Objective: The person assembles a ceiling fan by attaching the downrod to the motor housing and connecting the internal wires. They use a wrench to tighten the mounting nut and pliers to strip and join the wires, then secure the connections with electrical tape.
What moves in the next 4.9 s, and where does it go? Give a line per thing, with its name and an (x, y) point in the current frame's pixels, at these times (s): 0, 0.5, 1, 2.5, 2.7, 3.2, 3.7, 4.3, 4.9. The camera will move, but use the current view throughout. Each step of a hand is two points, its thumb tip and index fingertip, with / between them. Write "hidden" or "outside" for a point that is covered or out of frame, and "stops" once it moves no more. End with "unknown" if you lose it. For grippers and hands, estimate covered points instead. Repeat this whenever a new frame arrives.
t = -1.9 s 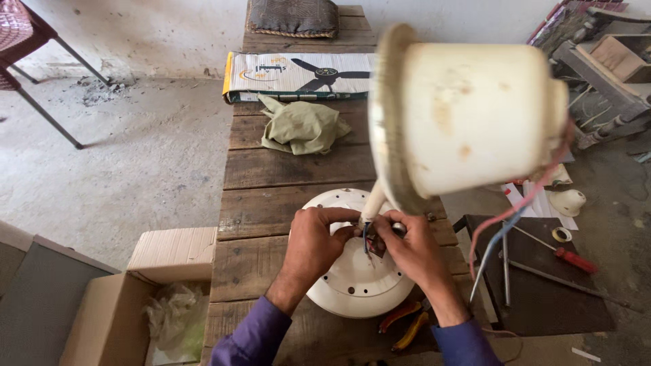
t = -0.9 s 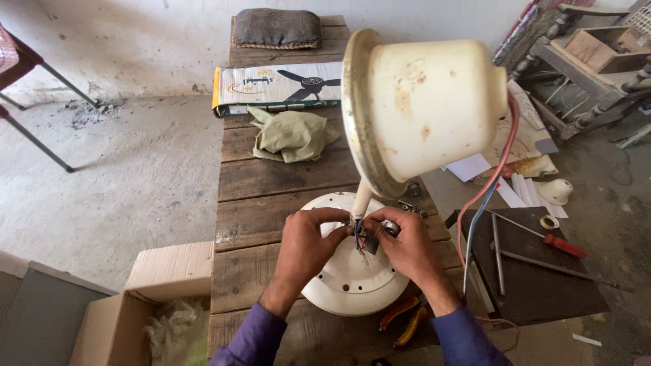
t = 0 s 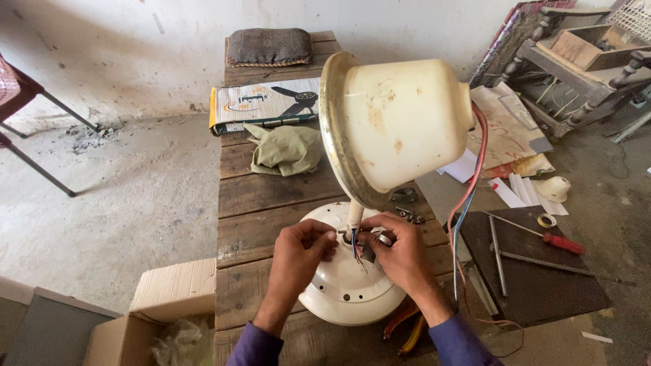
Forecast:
left hand: (332, 234)/(333, 232) (332, 232)/(337, 224) (333, 233)/(335, 226) (332, 227)/(333, 214) (329, 227)/(335, 226) (313, 240)/(335, 225) (317, 236)/(334, 226) (316, 236)/(334, 222) (321, 235)/(335, 225)

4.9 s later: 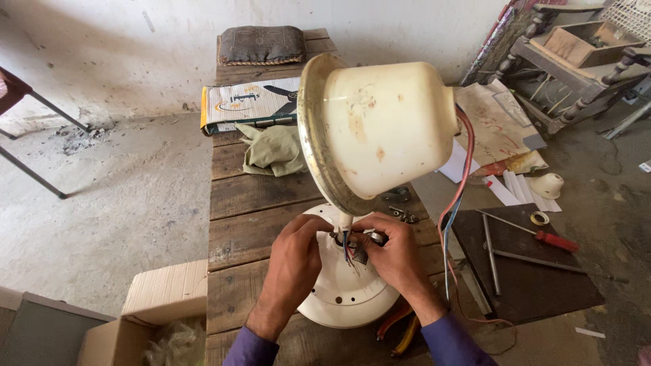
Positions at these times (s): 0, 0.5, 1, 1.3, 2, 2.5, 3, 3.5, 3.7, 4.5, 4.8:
cream fan downrod with canopy and wires: (371, 133) (371, 132) (371, 133) (371, 133) (371, 133) (372, 133) (373, 133) (373, 132) (374, 130) (384, 128) (387, 127)
silver combination wrench: (376, 238) (377, 236) (378, 237) (379, 237) (378, 237) (378, 237) (377, 237) hidden hidden hidden (403, 269)
left hand: (313, 237)/(327, 227) (327, 227)/(330, 226) (325, 226)/(329, 223) (331, 230)/(332, 227) (325, 224)/(328, 214) (327, 227)/(331, 216) (324, 225)/(330, 215) (331, 237)/(332, 227) stops
right hand: (354, 238)/(351, 229) (353, 237)/(351, 229) (354, 238)/(351, 230) (353, 238)/(350, 229) (355, 238)/(351, 229) (354, 237)/(351, 228) (355, 238)/(353, 229) (367, 242)/(355, 222) (366, 245)/(354, 226) (368, 242)/(356, 219) (368, 246)/(378, 228)

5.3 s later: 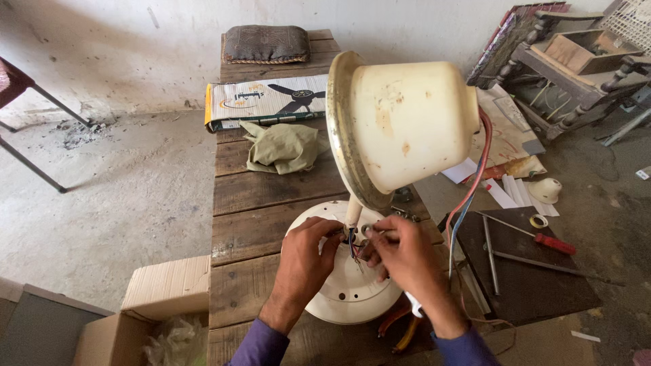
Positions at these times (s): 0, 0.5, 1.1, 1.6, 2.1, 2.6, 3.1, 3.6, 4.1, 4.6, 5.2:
cream fan downrod with canopy and wires: (397, 131) (383, 123) (411, 125) (406, 123) (402, 123) (398, 122) (395, 124) (393, 123) (401, 124) (416, 127) (407, 124)
silver combination wrench: (395, 272) (365, 275) (375, 259) (368, 259) (368, 259) (367, 260) (368, 264) (376, 263) (393, 282) (370, 245) (351, 256)
left hand: (339, 235)/(340, 228) (336, 234)/(338, 225) (337, 235)/(339, 229) (337, 235)/(340, 228) (337, 234)/(340, 228) (339, 235)/(340, 228) (337, 234)/(338, 227) (338, 234)/(339, 225) (333, 232)/(332, 227) (333, 232)/(330, 229) (331, 230)/(327, 229)
right hand: (367, 235)/(369, 234) (361, 252)/(363, 229) (360, 241)/(360, 246) (366, 246)/(364, 221) (360, 251)/(358, 230) (363, 255)/(360, 232) (362, 256)/(365, 233) (367, 254)/(363, 255) (386, 272)/(383, 264) (373, 253)/(374, 239) (355, 272)/(360, 286)

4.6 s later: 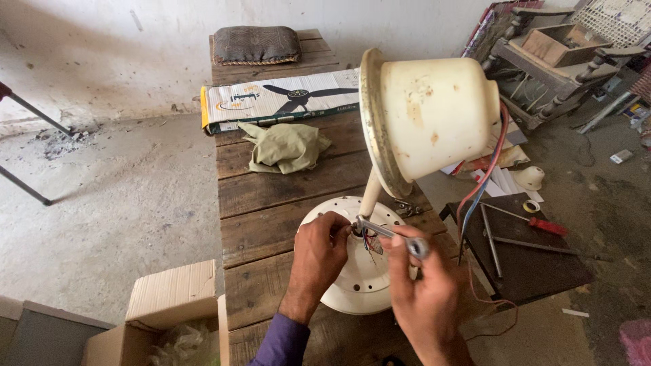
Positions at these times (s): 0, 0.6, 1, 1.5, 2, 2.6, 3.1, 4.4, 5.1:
cream fan downrod with canopy and wires: (424, 122) (415, 120) (410, 121) (417, 124) (418, 128) (415, 124) (418, 125) (414, 122) (410, 118)
silver combination wrench: (392, 235) (369, 248) (364, 272) (368, 234) (361, 257) (368, 233) (363, 258) (368, 254) (362, 255)
left hand: (348, 226)/(345, 224) (346, 225)/(342, 224) (346, 227)/(342, 224) (346, 226)/(343, 225) (346, 227)/(344, 227) (347, 226)/(343, 225) (345, 227)/(343, 227) (346, 226)/(344, 226) (339, 221)/(333, 230)
right hand: (396, 242)/(394, 230) (375, 263)/(380, 276) (369, 300)/(373, 287) (373, 237)/(381, 243) (364, 291)/(372, 285) (369, 232)/(380, 241) (369, 298)/(376, 286) (374, 278)/(383, 282) (365, 277)/(370, 269)

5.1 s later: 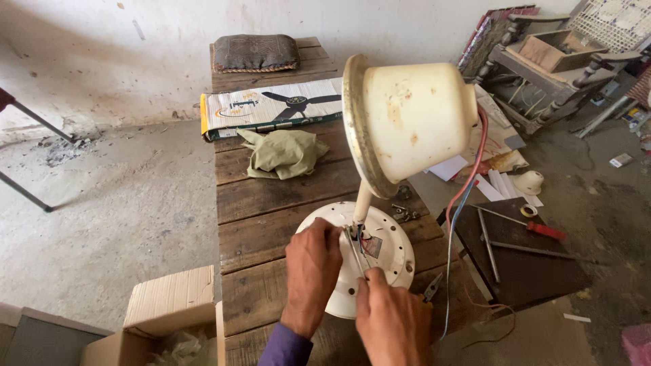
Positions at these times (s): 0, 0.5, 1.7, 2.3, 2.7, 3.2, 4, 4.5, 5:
cream fan downrod with canopy and wires: (405, 125) (397, 128) (397, 128) (397, 128) (397, 123) (395, 136) (372, 131) (370, 132) (355, 139)
silver combination wrench: (359, 260) (344, 278) (341, 253) (343, 273) (344, 258) (342, 264) (340, 273) (341, 260) (342, 266)
pliers with red and yellow handles: (429, 293) (423, 299) (385, 270) (373, 266) (375, 261) (376, 263) (387, 263) stops
left hand: (336, 226)/(330, 236) (355, 244)/(353, 263) (344, 249)/(341, 254) (348, 250)/(348, 257) (348, 248)/(349, 237) (341, 268)/(331, 225) (353, 250)/(359, 262) (357, 237)/(354, 256) (352, 286)/(336, 236)
right hand: (362, 282)/(368, 275) (413, 302)/(429, 314) (389, 279)/(379, 271) (367, 279)/(361, 266) (368, 283)/(363, 263) (371, 286)/(366, 259) (377, 283)/(369, 261) (376, 281)/(366, 265) (380, 289)/(367, 261)

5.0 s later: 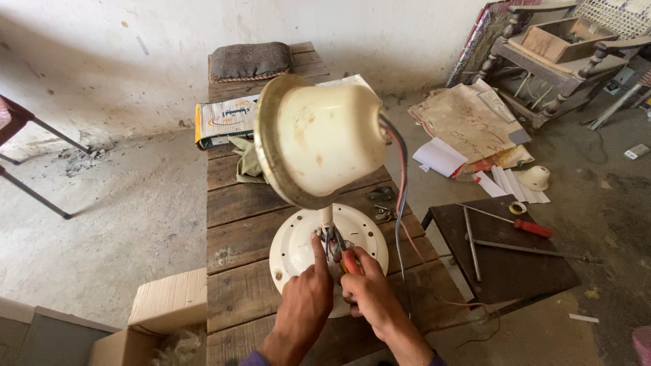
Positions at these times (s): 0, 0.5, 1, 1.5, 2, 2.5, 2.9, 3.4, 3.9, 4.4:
cream fan downrod with canopy and wires: (317, 141) (327, 137) (326, 137) (330, 136) (325, 140) (328, 138) (326, 131) (325, 134) (310, 138) (307, 135)
silver combination wrench: (310, 263) (311, 270) (306, 243) (302, 259) (319, 275) (319, 276) (315, 269) (321, 258) (319, 265) (317, 272)
left hand: (324, 283)/(308, 235) (322, 249)/(330, 248) (321, 229)/(318, 243) (318, 234)/(314, 254) (326, 260)/(320, 236) (325, 274)/(314, 239) (321, 250)/(329, 260) (329, 245)/(323, 262) (322, 276)/(307, 237) (324, 252)/(323, 256)

